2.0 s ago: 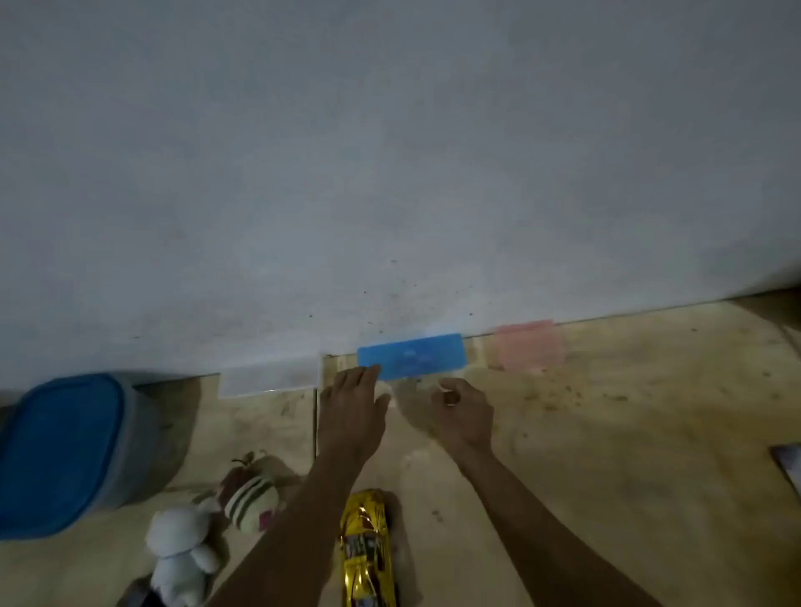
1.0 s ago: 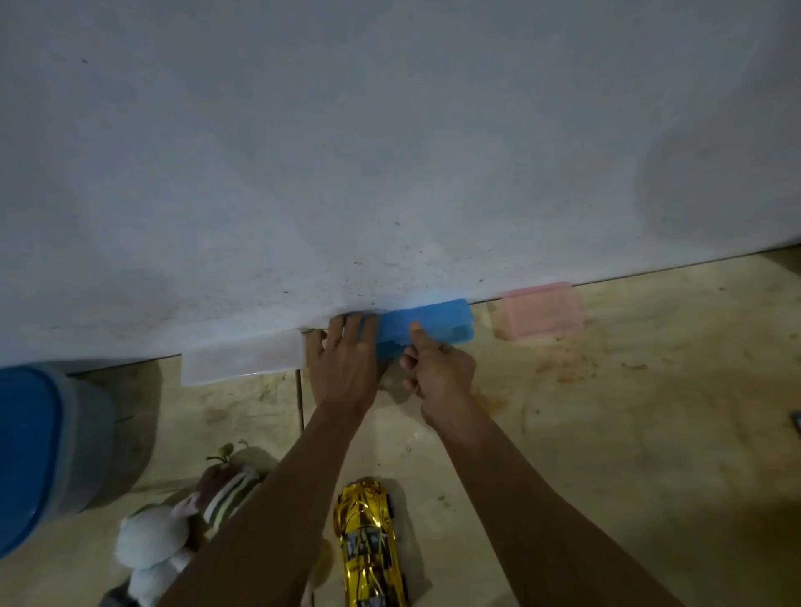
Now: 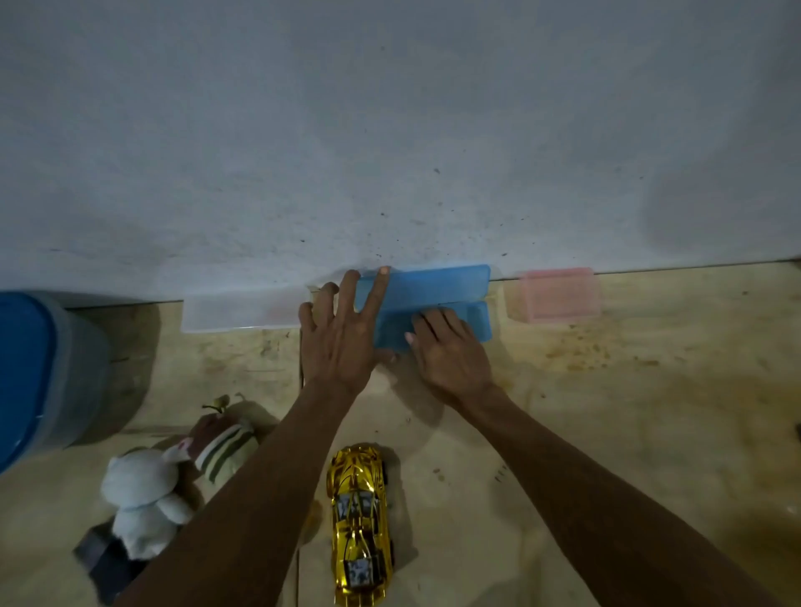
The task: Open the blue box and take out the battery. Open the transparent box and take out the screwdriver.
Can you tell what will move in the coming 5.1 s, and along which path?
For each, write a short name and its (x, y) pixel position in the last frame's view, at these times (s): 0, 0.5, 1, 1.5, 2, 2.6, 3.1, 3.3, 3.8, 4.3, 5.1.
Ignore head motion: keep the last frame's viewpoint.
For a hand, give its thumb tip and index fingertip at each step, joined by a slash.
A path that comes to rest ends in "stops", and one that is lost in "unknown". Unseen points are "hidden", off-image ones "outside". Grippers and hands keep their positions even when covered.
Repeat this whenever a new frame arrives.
transparent plastic box: (244, 310) (244, 310) (244, 310) (244, 310) (244, 310) (244, 310) (244, 310) (244, 310) (244, 310) (248, 310) (233, 338)
three blue batteries: (425, 335) (418, 341) (435, 358) (436, 370) (436, 381) (442, 394) stops
left hand: (389, 354)/(375, 269) (393, 351)/(377, 267) (389, 352)/(376, 266) (397, 357)/(377, 267) (393, 353)/(378, 268) (385, 349)/(376, 307) (389, 330)/(373, 302) (391, 324)/(376, 296) (262, 351)/(253, 318) (203, 340)/(199, 299) (202, 372)/(184, 307)
right hand: (412, 334)/(420, 328) (398, 342)/(425, 328) (417, 353)/(437, 353) (420, 384)/(432, 370) (419, 375)/(439, 354) (462, 336)/(467, 318) (457, 315)/(463, 298) (456, 317)/(461, 300) (337, 349)/(339, 342) (239, 319)/(228, 339) (215, 308)/(213, 337)

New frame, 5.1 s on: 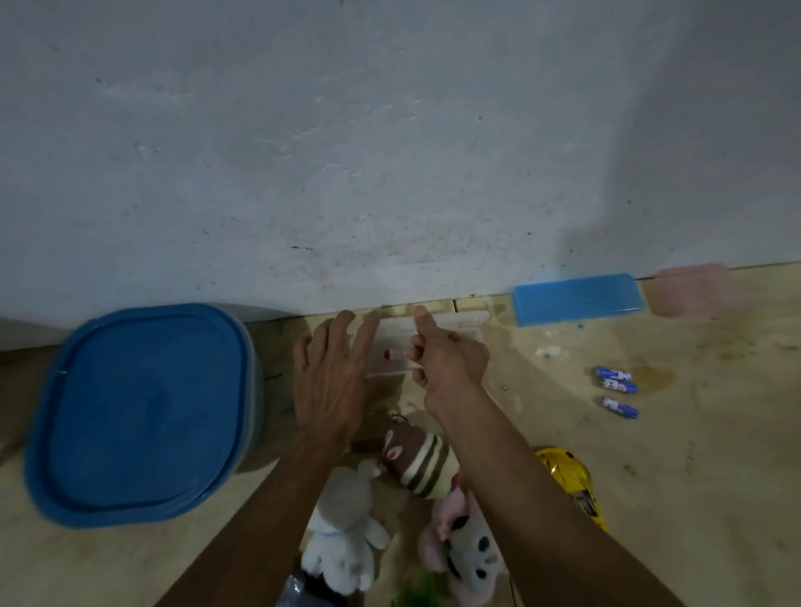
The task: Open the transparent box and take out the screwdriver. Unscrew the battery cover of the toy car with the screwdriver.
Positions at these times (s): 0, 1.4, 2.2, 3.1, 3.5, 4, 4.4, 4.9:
gold toy car: (574, 489) (574, 489) (575, 513) outside outside outside outside outside
red and clear screwdriver: (398, 355) (513, 327) outside outside outside hidden hidden hidden
left hand: (370, 383)/(366, 313) (393, 369)/(361, 286) (673, 556)/(616, 482) outside/(766, 590) outside outside outside outside
right hand: (414, 309)/(416, 337) (516, 308)/(514, 307) outside/(791, 482) outside outside unknown

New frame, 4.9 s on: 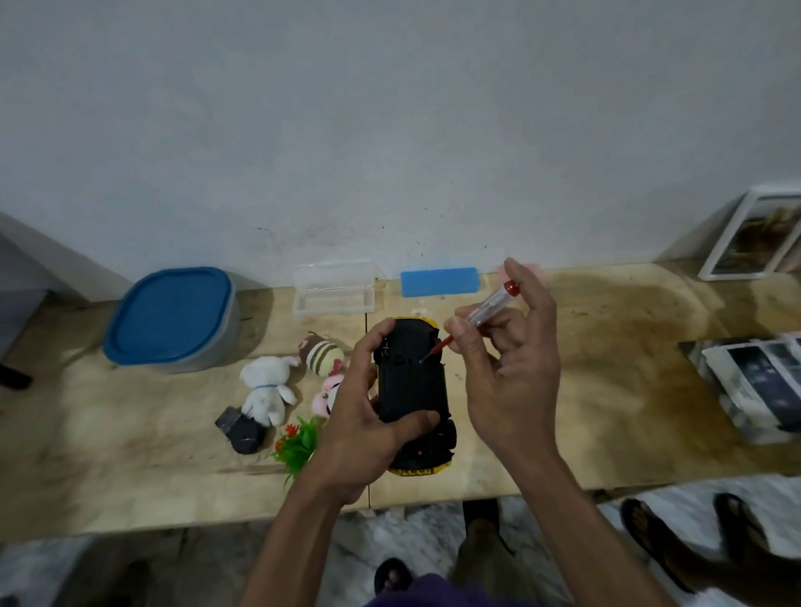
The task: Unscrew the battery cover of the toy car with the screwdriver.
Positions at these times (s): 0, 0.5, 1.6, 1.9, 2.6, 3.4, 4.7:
gold toy car: (414, 397) (402, 398) (396, 415) (392, 417) (394, 424) (376, 420) (436, 358)
red and clear screwdriver: (471, 322) (452, 321) (431, 328) (423, 332) (426, 371) (424, 377) (496, 374)
black battery cover: (413, 389) (402, 390) (396, 406) (393, 407) (395, 413) (378, 411) (477, 390)
left hand: (434, 421)/(404, 326) (425, 424)/(395, 330) (421, 439)/(385, 342) (420, 441)/(380, 341) (417, 464)/(386, 348) (397, 461)/(368, 352) (450, 390)/(416, 322)
right hand: (458, 320)/(509, 266) (441, 321)/(481, 260) (428, 327)/(451, 257) (420, 321)/(434, 261) (399, 372)/(385, 364) (397, 389)/(387, 375) (491, 377)/(488, 379)

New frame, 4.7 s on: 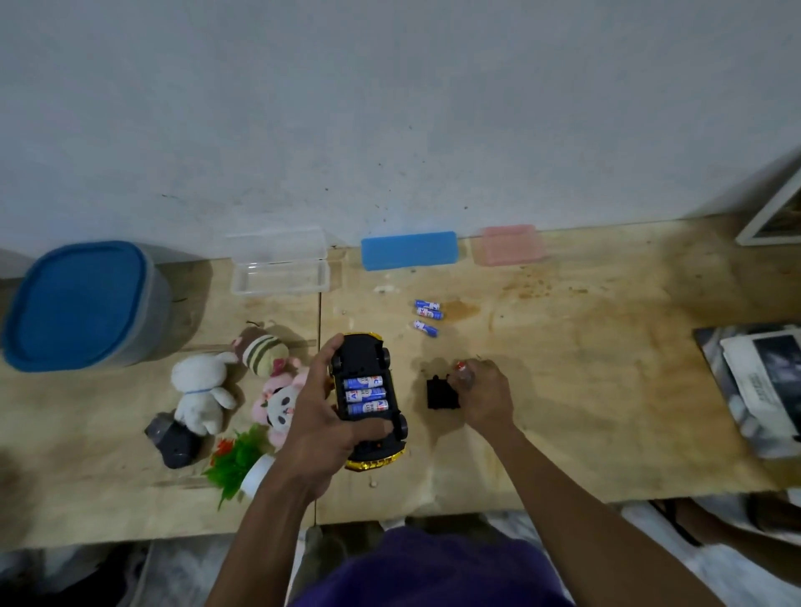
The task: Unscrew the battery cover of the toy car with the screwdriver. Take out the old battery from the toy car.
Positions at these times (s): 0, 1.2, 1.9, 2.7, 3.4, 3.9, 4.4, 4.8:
gold toy car: (368, 400) (380, 383) (401, 361) (401, 373) (395, 382) (400, 385) (393, 382) (389, 377)
red and clear screwdriver: (466, 374) hidden hidden hidden hidden (488, 395) stops
three blue batteries: (365, 395) (379, 379) (400, 358) (403, 367) (412, 353) (410, 367) (404, 360) (455, 324)
left hand: (387, 435)/(350, 341) (399, 421)/(361, 319) (425, 401)/(383, 295) (423, 412)/(384, 303) (418, 424)/(386, 310) (419, 427)/(385, 312) (413, 423)/(382, 308) (408, 421)/(372, 307)
right hand: (459, 378)/(456, 380) (439, 339)/(431, 338) (429, 337)/(417, 331) (436, 321)/(430, 307) (381, 376)/(377, 379) (379, 367)/(380, 371) (366, 369)/(376, 370) (443, 290)/(428, 304)

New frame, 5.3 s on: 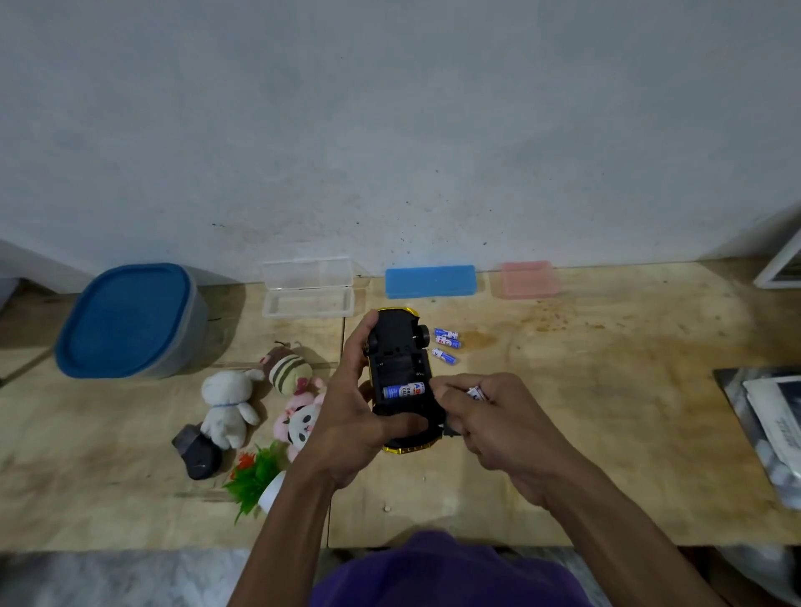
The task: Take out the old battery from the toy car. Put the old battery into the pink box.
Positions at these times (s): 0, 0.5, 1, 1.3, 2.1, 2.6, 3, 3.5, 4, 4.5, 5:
gold toy car: (402, 379) (404, 375) (406, 386) (403, 394) (392, 421) (380, 422) (366, 401) stops
three blue batteries: (473, 393) (468, 387) (448, 385) (436, 387) (480, 422) (508, 444) (582, 383) (569, 338) (558, 302) (550, 272) (516, 280)
left hand: (425, 427)/(386, 315) (426, 419)/(390, 313) (431, 430)/(390, 324) (428, 434)/(393, 332) (408, 458)/(382, 378) (389, 443)/(365, 379) (465, 363)/(459, 337) (521, 287)/(510, 268) (519, 295)/(505, 274) (519, 301)/(512, 245) (518, 299)/(511, 246)
right hand: (443, 387)/(424, 400) (435, 378)/(420, 390) (416, 378)/(425, 379) (411, 375)/(408, 361) (468, 382)/(482, 416) (467, 410)/(469, 412) (554, 354)/(553, 363) (540, 285)/(532, 295) (537, 284)/(527, 297) (559, 246)/(548, 245) (557, 265)/(559, 257)

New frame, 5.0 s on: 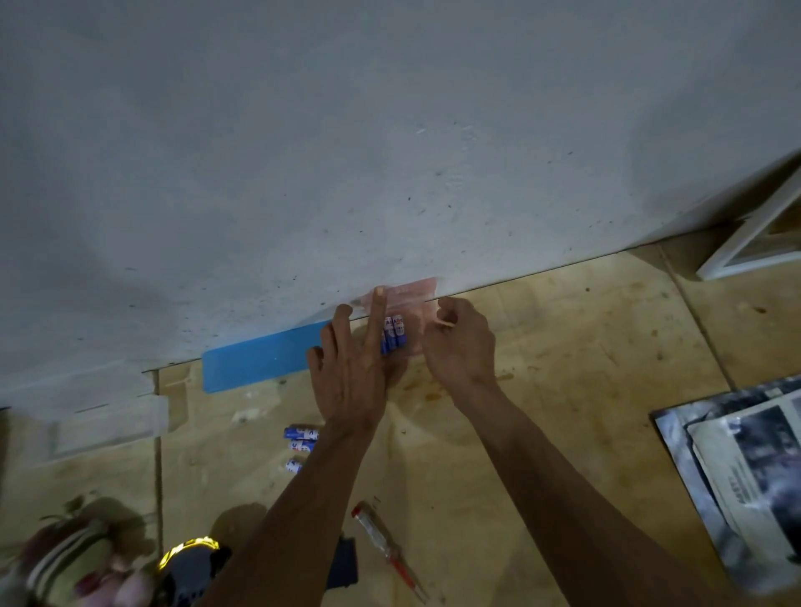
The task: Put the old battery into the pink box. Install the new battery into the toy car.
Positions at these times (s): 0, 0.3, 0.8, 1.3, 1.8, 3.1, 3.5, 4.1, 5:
gold toy car: (190, 572) (190, 572) (190, 572) (190, 572) (213, 598) outside outside outside outside
three blue batteries: (300, 447) (300, 447) (300, 447) (297, 447) (294, 446) (258, 580) outside outside outside
left hand: (396, 358)/(367, 294) (383, 354)/(374, 314) (388, 350)/(379, 327) (327, 435)/(315, 392) outside/(169, 570) outside/(124, 600) outside outside outside
right hand: (432, 319)/(436, 299) (430, 339)/(426, 316) (426, 353)/(424, 320) (383, 409)/(385, 382) (264, 479)/(287, 431) (220, 578)/(215, 578) outside outside outside

